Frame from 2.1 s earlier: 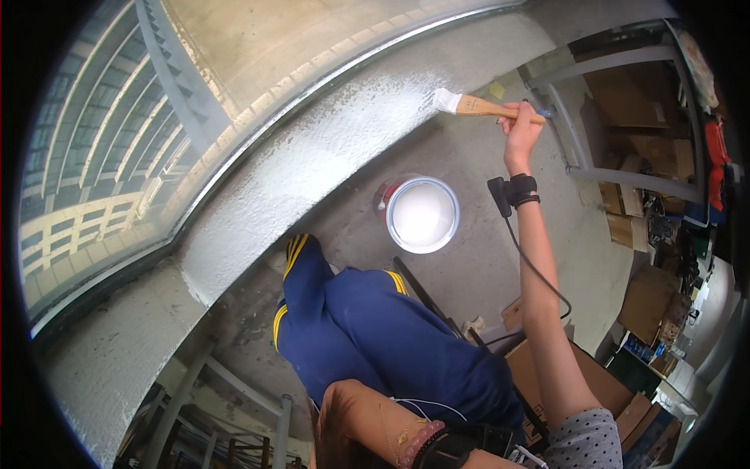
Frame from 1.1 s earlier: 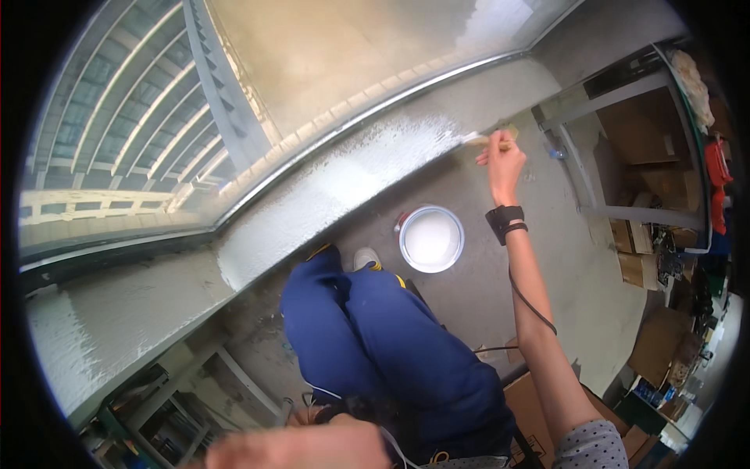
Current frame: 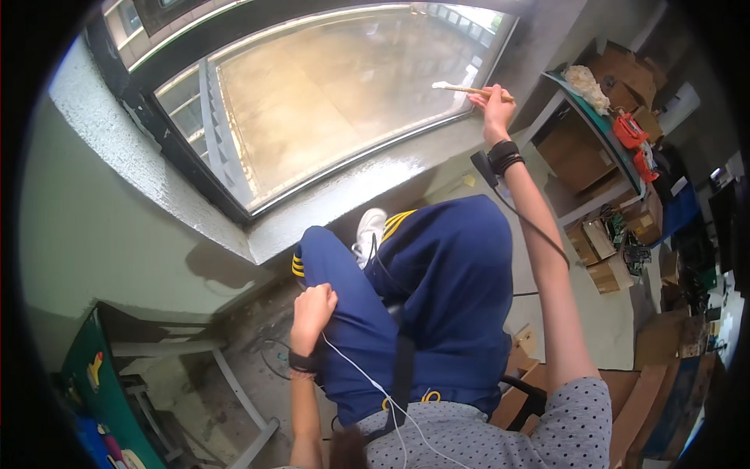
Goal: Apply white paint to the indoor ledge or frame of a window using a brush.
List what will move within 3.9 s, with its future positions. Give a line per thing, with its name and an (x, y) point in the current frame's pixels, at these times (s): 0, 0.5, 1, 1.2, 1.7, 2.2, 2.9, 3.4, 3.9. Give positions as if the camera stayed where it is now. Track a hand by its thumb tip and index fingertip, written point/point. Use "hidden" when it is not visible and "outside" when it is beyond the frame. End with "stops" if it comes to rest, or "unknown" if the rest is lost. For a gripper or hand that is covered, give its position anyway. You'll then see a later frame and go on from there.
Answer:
wooden-handled paintbrush: (471, 90) (500, 80) (469, 126) (455, 139) (437, 158) (419, 166) (415, 169) (414, 168) (438, 154)
left hand: (331, 292)/(324, 299) (326, 300)/(320, 307) (363, 284)/(351, 284) (394, 285)/(384, 282) (491, 330)/(486, 330) (499, 308)/(500, 304) stops
right hand: (493, 83)/(481, 88) (525, 70)/(512, 74) (491, 114)/(479, 121) (476, 127)/(466, 135) (439, 145)/(438, 157) (418, 159)/(422, 168) (416, 167)/(423, 172) (416, 165)/(422, 171) (437, 153)/(440, 156)

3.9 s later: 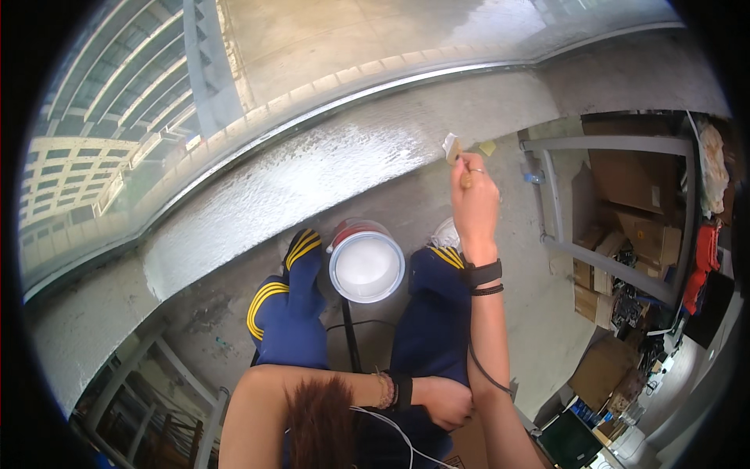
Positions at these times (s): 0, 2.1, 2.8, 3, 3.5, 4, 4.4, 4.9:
wooden-handled paintbrush: (458, 161) (433, 149) (401, 171) (473, 156) (423, 162) (429, 170) (420, 174) (492, 157)
left hand: (448, 428)/(450, 418) (472, 426)/(477, 416) (472, 401)/(514, 378) (471, 401)/(516, 374) (475, 400)/(515, 372) (487, 399)/(515, 375) (486, 404)/(520, 377) (481, 406)/(518, 380)
right hand: (458, 160)/(460, 166) (422, 146)/(422, 149) (403, 165)/(408, 169) (466, 154)/(469, 153) (426, 151)/(425, 160) (437, 156)/(435, 167) (428, 167)/(419, 173) (485, 163)/(486, 160)

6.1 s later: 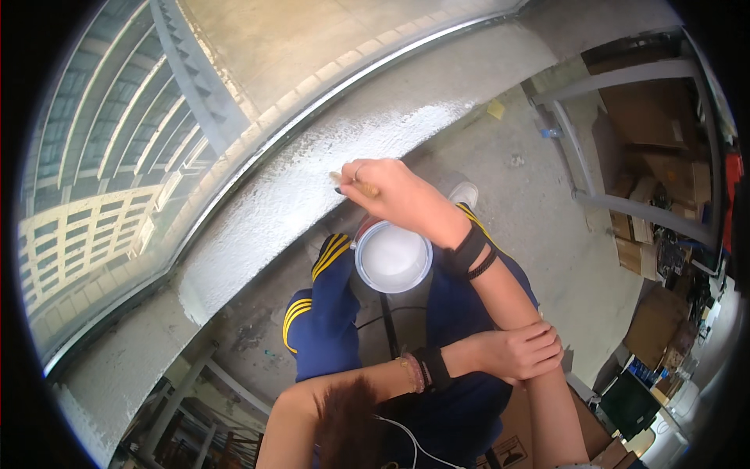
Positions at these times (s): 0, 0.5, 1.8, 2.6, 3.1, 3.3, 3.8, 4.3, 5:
wooden-handled paintbrush: (349, 183) (506, 103) (306, 171) (440, 100) (265, 226) (259, 262) (394, 109) (313, 170) (306, 171)
left hand: (523, 375)/(555, 347) (523, 380)/(568, 349) (532, 372)/(551, 366) (543, 374)/(561, 364) (548, 369)/(560, 363) (544, 367)/(554, 361) (552, 372)/(564, 365) (554, 370)/(563, 360) (556, 365)/(568, 354)
right hand: (352, 187)/(352, 182) (507, 101)/(506, 104) (310, 202)/(302, 196) (440, 92)/(444, 99) (270, 232)/(271, 227) (260, 271)/(259, 262) (383, 109)/(390, 117) (324, 186)/(320, 175) (316, 187)/(313, 178)

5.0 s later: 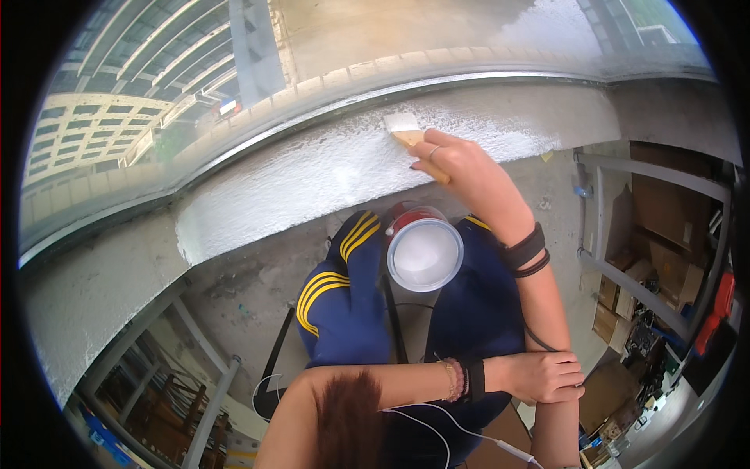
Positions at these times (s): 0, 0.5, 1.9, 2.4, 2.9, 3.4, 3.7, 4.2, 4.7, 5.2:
wooden-handled paintbrush: (415, 143) (441, 195) (451, 154) (443, 153) (455, 170) (466, 144) (497, 107) (417, 141) (498, 123) (343, 158)
left hand: (561, 394)/(573, 386) (558, 399)/(570, 391) (556, 395)/(568, 389) (562, 394)/(572, 389) (561, 394)/(571, 388) (559, 394)/(569, 386) (559, 393)/(568, 386) (564, 389)/(575, 383) (555, 397)/(568, 390) (526, 398)/(545, 395)
right hand: (419, 164)/(419, 153) (443, 205)/(440, 198) (455, 162)/(456, 159) (454, 161)/(454, 154) (455, 173)/(455, 170) (468, 147)/(467, 143) (495, 115)/(497, 108) (399, 166)/(393, 157) (508, 113)/(501, 117) (345, 182)/(333, 164)

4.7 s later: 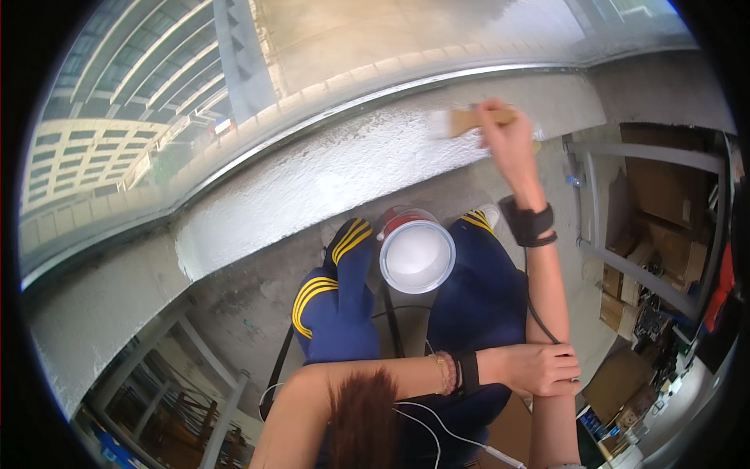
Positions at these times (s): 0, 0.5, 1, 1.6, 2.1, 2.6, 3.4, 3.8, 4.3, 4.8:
wooden-handled paintbrush: (470, 120) (323, 170) (473, 253) (327, 255) (230, 212) (242, 255) (238, 244) (228, 246) (225, 234) (225, 237)
left hand: (555, 388)/(567, 380) (523, 391)/(542, 386) (331, 381)/(305, 354) (323, 352)/(278, 322) (361, 351)/(325, 317) (374, 352)/(342, 320) (361, 352)/(326, 321) (361, 352)/(327, 319) (368, 342)/(335, 309) (356, 301)/(342, 285)
right hand: (478, 108)/(473, 113) (327, 192)/(314, 176) (494, 243)/(488, 254) (333, 255)/(335, 253) (229, 208)/(229, 203) (256, 262)/(245, 257) (252, 252)/(245, 249) (236, 252)/(235, 249) (232, 242)/(232, 236) (231, 245)/(234, 239)

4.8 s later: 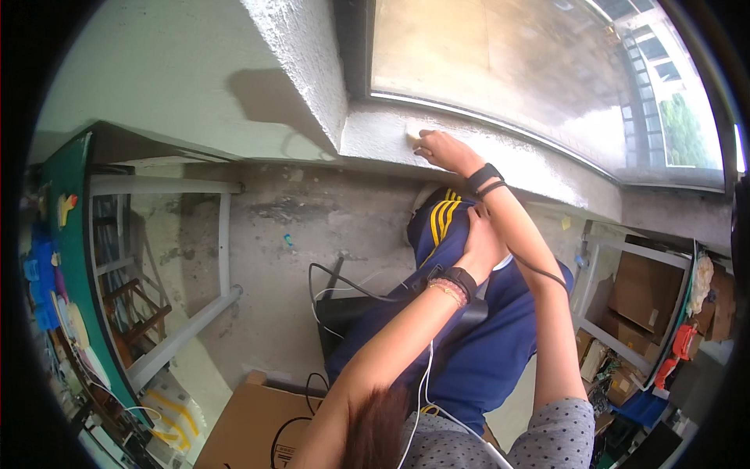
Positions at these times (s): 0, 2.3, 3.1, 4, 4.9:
wooden-handled paintbrush: (416, 141) (424, 129) (411, 127) (547, 162) (446, 140)
left hand: (503, 225)/(498, 212) (497, 229)/(491, 215) (491, 226)/(487, 209) (476, 205)/(463, 198) (447, 194)/(440, 192)
right hand: (419, 148)/(418, 148) (426, 130)/(429, 130) (410, 134)/(414, 136) (548, 162)/(547, 163) (454, 136)/(447, 136)

